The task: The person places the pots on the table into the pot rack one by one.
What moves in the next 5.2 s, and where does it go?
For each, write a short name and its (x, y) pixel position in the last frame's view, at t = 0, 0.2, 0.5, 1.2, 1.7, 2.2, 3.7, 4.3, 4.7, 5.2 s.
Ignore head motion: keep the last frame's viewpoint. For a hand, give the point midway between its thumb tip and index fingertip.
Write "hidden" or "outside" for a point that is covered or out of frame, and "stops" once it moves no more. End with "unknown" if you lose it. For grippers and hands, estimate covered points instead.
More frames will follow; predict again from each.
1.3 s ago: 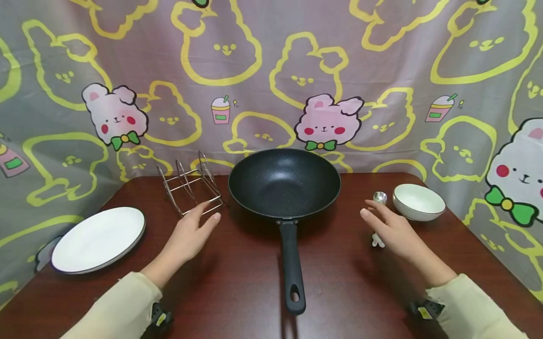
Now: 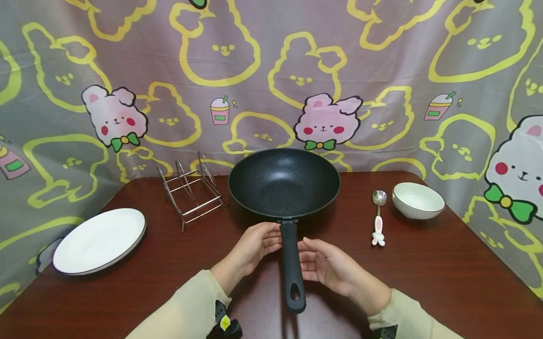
black wok with long handle: (284, 186) (284, 186) (284, 186) (284, 185) (285, 184) (286, 182) (272, 157) (268, 143) (265, 131) (245, 117)
left hand: (280, 228) (285, 226) (292, 226) (295, 226) (296, 226) (297, 228) (284, 212) (280, 207) (282, 205) (276, 204)
right hand: (297, 245) (293, 247) (286, 248) (284, 246) (286, 248) (286, 252) (272, 251) (273, 250) (271, 246) (269, 240)

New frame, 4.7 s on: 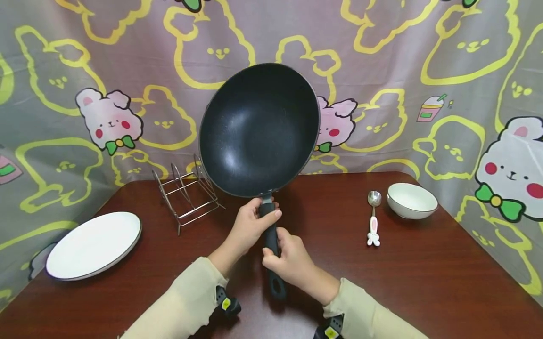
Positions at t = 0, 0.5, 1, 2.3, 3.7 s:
black wok with long handle: (260, 133) (240, 119) (207, 105) (158, 124) (158, 148)
left hand: (277, 207) (272, 206) (255, 195) (221, 200) (211, 209)
right hand: (267, 248) (265, 241) (256, 233) (228, 237) (218, 239)

